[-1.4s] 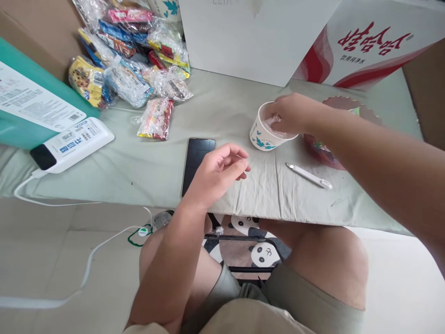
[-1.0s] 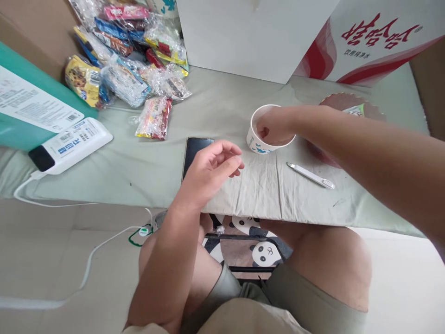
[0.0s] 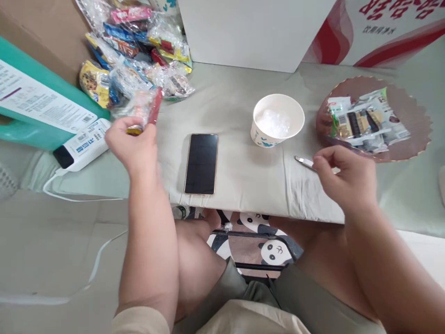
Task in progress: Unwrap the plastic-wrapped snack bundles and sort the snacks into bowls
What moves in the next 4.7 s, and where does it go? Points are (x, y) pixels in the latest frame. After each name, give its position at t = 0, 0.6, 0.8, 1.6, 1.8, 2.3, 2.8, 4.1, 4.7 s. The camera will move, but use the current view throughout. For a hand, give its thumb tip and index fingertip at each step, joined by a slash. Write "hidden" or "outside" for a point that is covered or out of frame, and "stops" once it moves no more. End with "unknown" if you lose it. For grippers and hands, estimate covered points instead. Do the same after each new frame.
red and yellow snack bundle: (204, 125) (285, 147) (301, 169) (291, 163) (289, 162) (264, 149) (277, 163) (297, 197) (295, 179)
clear plastic wrap sheet: hidden hidden hidden hidden hidden hidden hidden (319, 180) (299, 145)
white utility knife: (309, 165) (317, 162) (320, 169) (321, 200) (309, 198) (281, 195) (316, 179) (338, 185) (338, 185)
right hand: (317, 159)/(316, 164) (311, 175)/(302, 164) (312, 175)/(305, 162) (300, 183)/(296, 180) (288, 188)/(290, 192) (277, 199)/(279, 203) (298, 182)/(296, 173) (323, 164)/(318, 169) (291, 187)/(294, 191)

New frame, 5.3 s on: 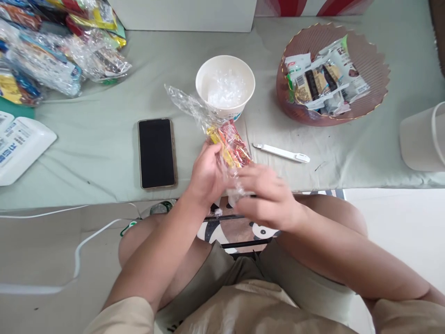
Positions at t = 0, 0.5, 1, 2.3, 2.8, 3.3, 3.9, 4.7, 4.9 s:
red and yellow snack bundle: (229, 146) (249, 154) (248, 149) (262, 169) (367, 74) stops
clear plastic wrap sheet: (205, 121) (238, 130) (251, 117) hidden (170, 153) (204, 195) (225, 151) (207, 156) (209, 155)
left hand: (225, 140)/(233, 140) (249, 163)/(260, 136) (243, 164)/(231, 178) unknown
right hand: (237, 201)/(231, 208) (239, 175)/(249, 140) (236, 175)/(255, 132) (258, 158)/(249, 147) outside (239, 145)/(244, 155) (276, 143)/(286, 108) (274, 149)/(272, 149) (281, 145)/(280, 161)

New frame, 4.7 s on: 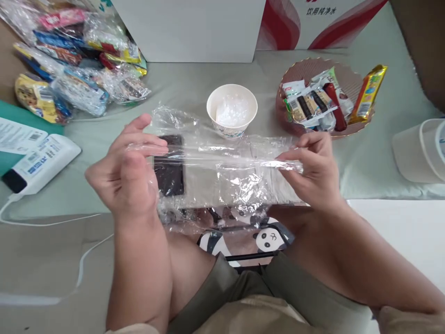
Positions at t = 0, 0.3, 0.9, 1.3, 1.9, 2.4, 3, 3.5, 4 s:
clear plastic wrap sheet: (219, 169) (220, 169) (227, 178) (216, 173) (233, 167) (249, 149) (246, 142) (254, 177) (245, 180)
left hand: (131, 137)/(163, 143) (181, 170)/(152, 127) (205, 182)/(205, 139) (201, 157)/(191, 125) (175, 137)/(188, 128) (230, 161)/(211, 130) (231, 172)/(234, 174) (246, 180)/(239, 164) (232, 170)/(230, 170)
right hand: (276, 162)/(275, 163) (283, 159)/(283, 173) (268, 180)/(258, 155) (238, 229)/(229, 218) (236, 181)/(248, 186) (263, 156)/(268, 141) (254, 177)/(257, 161) (258, 170)/(264, 152) (259, 172)/(253, 167)

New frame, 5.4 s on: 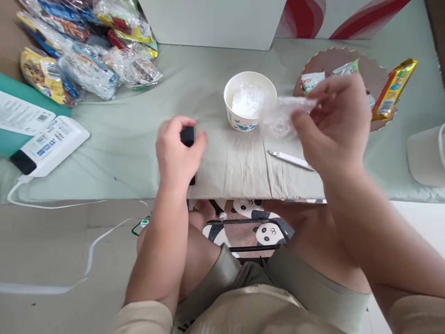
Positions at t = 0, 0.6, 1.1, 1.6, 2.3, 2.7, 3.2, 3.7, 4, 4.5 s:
clear plastic wrap sheet: (284, 116) (245, 103) (243, 105) (245, 102) (248, 96) stops
white utility knife: (292, 160) (292, 160) (292, 160) (292, 160) (292, 160) (292, 160) (294, 159) (295, 159) (297, 151) (275, 158)
plastic-wrapped cracker packet bundle: (137, 68) (137, 68) (137, 68) (137, 68) (147, 74) (196, 139) (266, 149) (262, 145) (265, 148) (263, 149)
left hand: (204, 137)/(198, 127) (195, 141)/(179, 115) (190, 131)/(173, 104) (131, 114)/(129, 119) (112, 106)/(117, 122) (180, 121)/(192, 108) (271, 147)/(253, 140) (267, 149)/(258, 134) (265, 157)/(256, 134) (261, 157)/(256, 138)
right hand: (286, 114)/(296, 103) (247, 105)/(251, 98) (252, 109)/(247, 105) unknown

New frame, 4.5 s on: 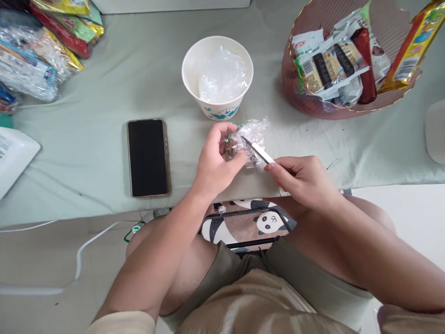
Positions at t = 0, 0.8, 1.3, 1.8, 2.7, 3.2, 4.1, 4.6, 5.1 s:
white utility knife: (263, 155) (319, 144) (309, 162) stops
plastic-wrapped cracker packet bundle: (248, 144) (247, 137) (252, 152) (231, 142) (235, 157) (260, 166) (268, 154) (244, 151) (232, 146)
left hand: (246, 155)/(238, 132) (243, 145)/(229, 128) (251, 154)/(237, 142) (218, 134)/(210, 137) (219, 130)/(214, 133) (266, 187)/(250, 142) (240, 160)/(234, 164) (248, 159)/(238, 140) (244, 150)/(219, 133)
right hand: (267, 166)/(280, 185) (314, 154)/(315, 160) (258, 173)/(254, 150) (281, 169)/(275, 170) (257, 221)/(257, 223) (248, 182)/(265, 152) (271, 152)/(277, 141) (259, 154)/(267, 127) (248, 166)/(263, 171)

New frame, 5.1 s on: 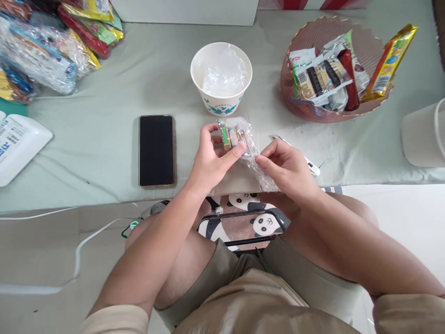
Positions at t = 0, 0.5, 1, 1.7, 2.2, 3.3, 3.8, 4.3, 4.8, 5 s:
plastic-wrapped cracker packet bundle: (236, 139) (232, 140) (254, 169) (249, 165) (259, 148) (267, 136) (260, 139) (241, 137) (240, 142) (237, 143)
left hand: (248, 142)/(224, 129) (234, 139)/(218, 128) (245, 145)/(250, 145) (256, 159)/(250, 142) (250, 142)/(232, 133) (248, 73)/(226, 97) (222, 72)/(220, 102) (249, 125)/(236, 120) (245, 121)/(238, 125) (236, 121)/(235, 125)
right hand: (250, 157)/(263, 163) (256, 171)/(258, 178) (267, 150)/(270, 139) (304, 113)/(302, 126) (248, 152)/(253, 144) (281, 114)/(257, 125) (273, 110)/(246, 134) (287, 130)/(273, 118) (293, 128)/(313, 112) (313, 135)/(327, 129)

